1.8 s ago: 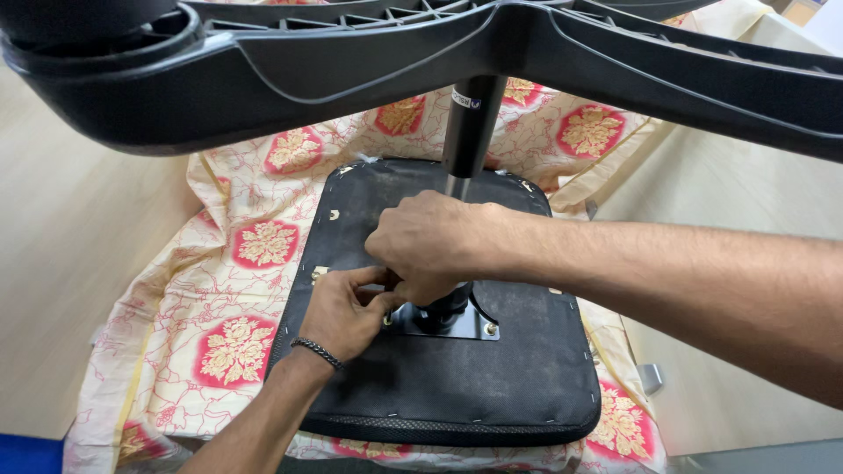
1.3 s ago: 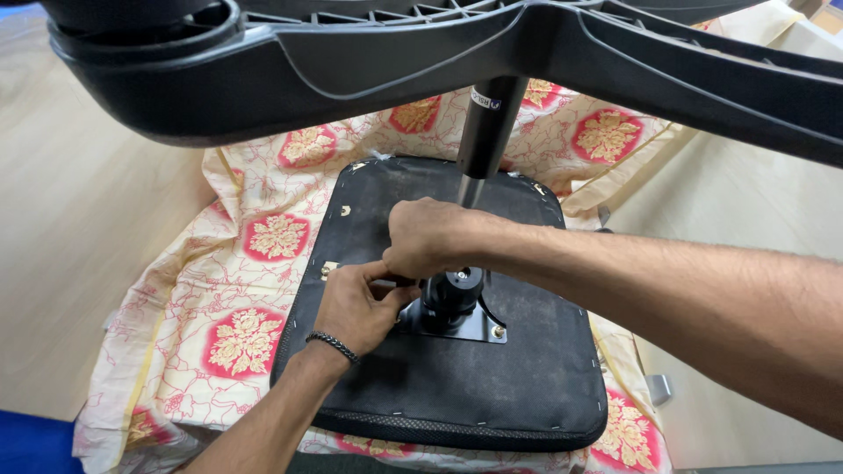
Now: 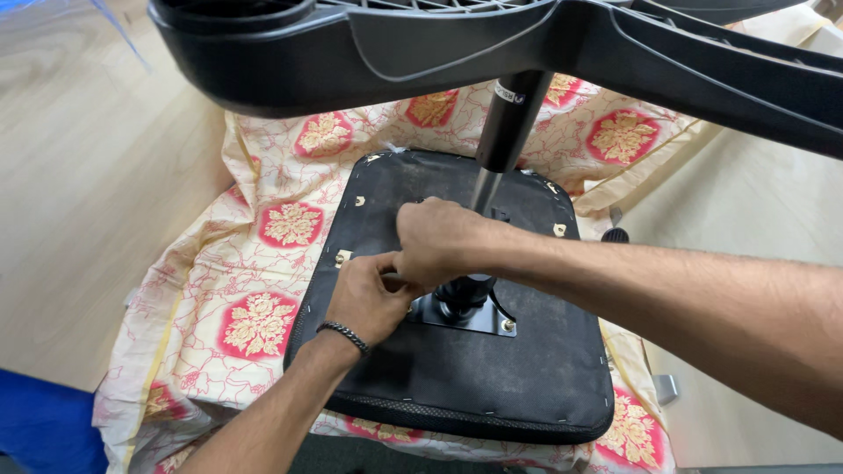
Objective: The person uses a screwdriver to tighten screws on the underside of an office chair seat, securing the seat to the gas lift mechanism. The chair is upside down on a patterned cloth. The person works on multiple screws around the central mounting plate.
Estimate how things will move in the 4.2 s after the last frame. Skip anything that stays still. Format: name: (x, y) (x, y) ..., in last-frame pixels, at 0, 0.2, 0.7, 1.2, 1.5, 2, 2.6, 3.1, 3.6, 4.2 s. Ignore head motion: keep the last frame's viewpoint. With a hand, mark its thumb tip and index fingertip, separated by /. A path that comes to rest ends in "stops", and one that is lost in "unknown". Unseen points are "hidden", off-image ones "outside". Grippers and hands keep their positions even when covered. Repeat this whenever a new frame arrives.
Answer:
screwdriver: (402, 283) (408, 282) (405, 279) (408, 277) (414, 276) (412, 276) (412, 272) (425, 264) (416, 276) (412, 276)
right hand: (391, 270)/(432, 260) (397, 277)/(447, 281) (410, 265)/(435, 272) (408, 303)/(437, 272) (411, 251)/(444, 268) (416, 272)/(445, 265) (419, 272)/(442, 264) (421, 284)/(442, 251) (406, 250)/(438, 253) (417, 258)/(442, 257)

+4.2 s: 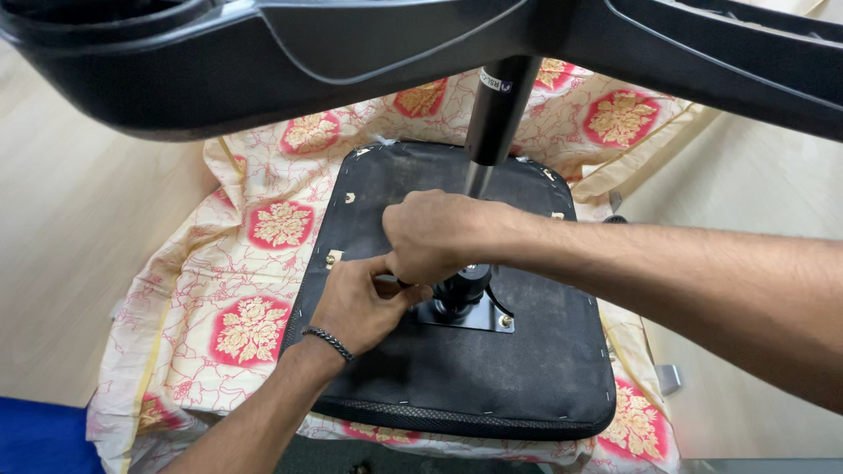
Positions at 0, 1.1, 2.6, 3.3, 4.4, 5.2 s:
right hand: (406, 265)/(432, 262) (409, 288)/(437, 275) (405, 268)/(434, 265) (404, 269)/(434, 267) (410, 290)/(421, 270) (405, 275)/(429, 272)

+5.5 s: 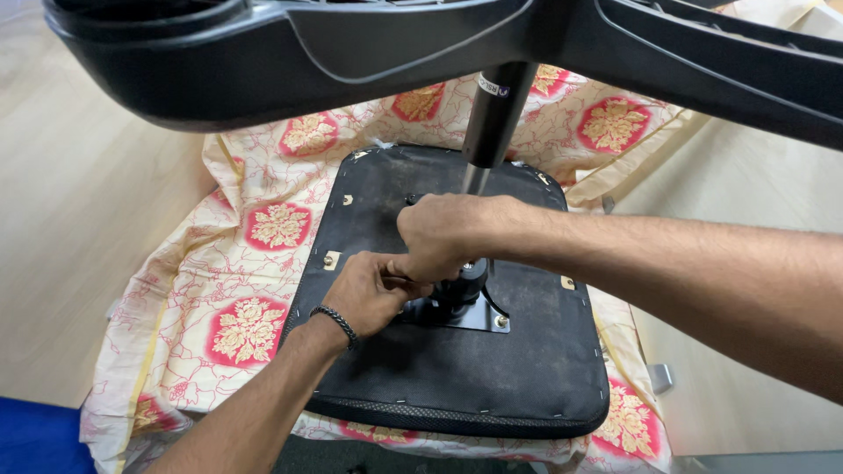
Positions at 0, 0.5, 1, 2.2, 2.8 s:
screwdriver: (406, 280) (413, 280) (395, 283) (388, 286) (393, 277)
left hand: (414, 292)/(436, 278) (429, 292)/(428, 280) (425, 294)/(413, 286) (414, 298)/(406, 284) (422, 289)/(417, 282)
right hand: (401, 273)/(444, 278) (402, 262)/(443, 273) (406, 279)/(433, 269) (404, 297)/(422, 272) (410, 279)/(428, 259)

